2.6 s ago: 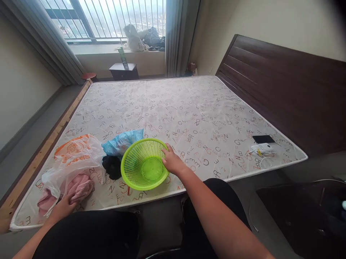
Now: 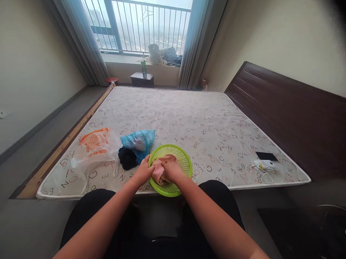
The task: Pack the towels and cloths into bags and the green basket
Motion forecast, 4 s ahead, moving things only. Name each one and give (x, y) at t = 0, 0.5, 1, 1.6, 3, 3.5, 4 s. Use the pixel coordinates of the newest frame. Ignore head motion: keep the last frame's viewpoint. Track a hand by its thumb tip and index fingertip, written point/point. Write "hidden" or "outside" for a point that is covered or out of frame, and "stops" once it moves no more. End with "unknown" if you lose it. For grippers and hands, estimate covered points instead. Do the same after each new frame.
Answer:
green plastic basket: (170, 170) (176, 177) (175, 176) (176, 178) (176, 177) (175, 177) (174, 173)
pink towel: (162, 169) (163, 176) (164, 175) (165, 174) (165, 179) (165, 178) (166, 174)
left hand: (154, 166)/(154, 156) (162, 174)/(164, 158) (157, 174)/(162, 158) (160, 176)/(165, 158) (160, 175)/(166, 159) (159, 171)/(163, 157) (160, 167)/(162, 156)

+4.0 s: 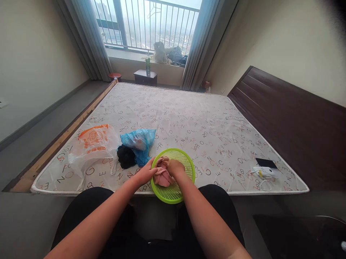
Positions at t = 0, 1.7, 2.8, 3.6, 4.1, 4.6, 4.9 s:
pink towel: (164, 176) (162, 176) hidden (169, 153) (153, 148) (153, 152) (153, 152)
left hand: (159, 169)/(162, 158) (159, 169)/(163, 157) (159, 168)/(163, 160) (160, 164)/(161, 159) (159, 165)/(160, 160) (156, 164)/(160, 164) (139, 155)/(139, 157)
right hand: (165, 163)/(167, 166) (159, 179)/(156, 168) unknown

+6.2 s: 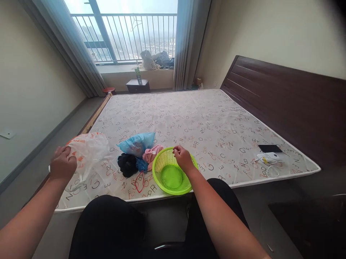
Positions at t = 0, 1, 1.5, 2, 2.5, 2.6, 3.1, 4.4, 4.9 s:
white plastic bag with orange print: (86, 154) (171, 175) (167, 178) (163, 177) (165, 178) (163, 180) (174, 182) (174, 180) (172, 178)
left hand: (76, 154)/(74, 149) (140, 196)/(140, 172) (143, 194)/(151, 179) (134, 183)/(133, 175) (137, 177)/(137, 186) (133, 177)/(134, 183) (128, 181)/(126, 184) (162, 196)/(167, 185) unknown
right hand: (176, 150)/(173, 151) (194, 170)/(190, 165) unknown

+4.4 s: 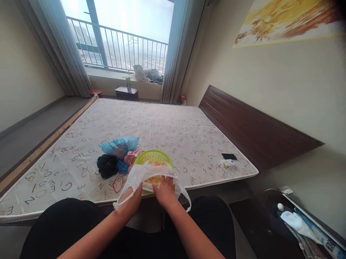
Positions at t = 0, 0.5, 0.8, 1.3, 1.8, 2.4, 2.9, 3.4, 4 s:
green plastic basket: (153, 169) (153, 169) (153, 169) (148, 172) (153, 182) (150, 189) (152, 189) (155, 191) (158, 189)
white plastic bag with orange print: (152, 177) (151, 177) (149, 174) (147, 176) (152, 184) (149, 189) (151, 189) (154, 191) (156, 188)
right hand: (154, 186)/(161, 174) (165, 175)/(168, 166) (165, 173)/(167, 164) (162, 167)/(167, 165) (162, 162)/(163, 165) (156, 166)/(155, 162) (165, 173)/(165, 170) (167, 174)/(164, 174) (149, 193)/(146, 182)

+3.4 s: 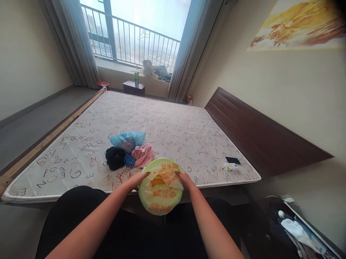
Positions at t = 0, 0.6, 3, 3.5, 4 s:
green plastic basket: (161, 186) (164, 184) (166, 180) (158, 175) (150, 175)
white plastic bag with orange print: (161, 186) (164, 183) (165, 177) (159, 174) (151, 175)
left hand: (150, 172)/(150, 177) (146, 177)/(147, 173) (149, 168)/(150, 165) (141, 168)/(144, 169) (138, 167)/(137, 168)
right hand: (174, 172)/(171, 171) (156, 188)/(154, 177) unknown

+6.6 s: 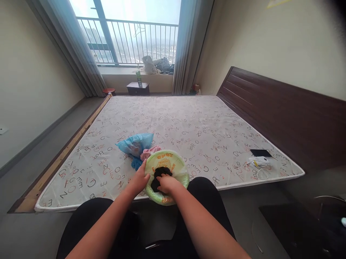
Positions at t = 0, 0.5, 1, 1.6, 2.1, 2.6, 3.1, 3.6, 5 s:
green plastic basket: (167, 178) (166, 180) (167, 180) (163, 179) (160, 176) (162, 174) (155, 179) (151, 175) (150, 178)
white plastic bag with orange print: (167, 176) (166, 178) (167, 177) (163, 177) (160, 174) (161, 173) (155, 177) (157, 176) (159, 176)
left hand: (149, 174)/(147, 159) (148, 178)/(148, 161) (148, 176)/(148, 160) (143, 163)/(147, 163) (137, 167)/(138, 169) (134, 166)/(133, 168) (153, 174)/(156, 173) (173, 194)/(180, 192) (157, 186)/(157, 166)

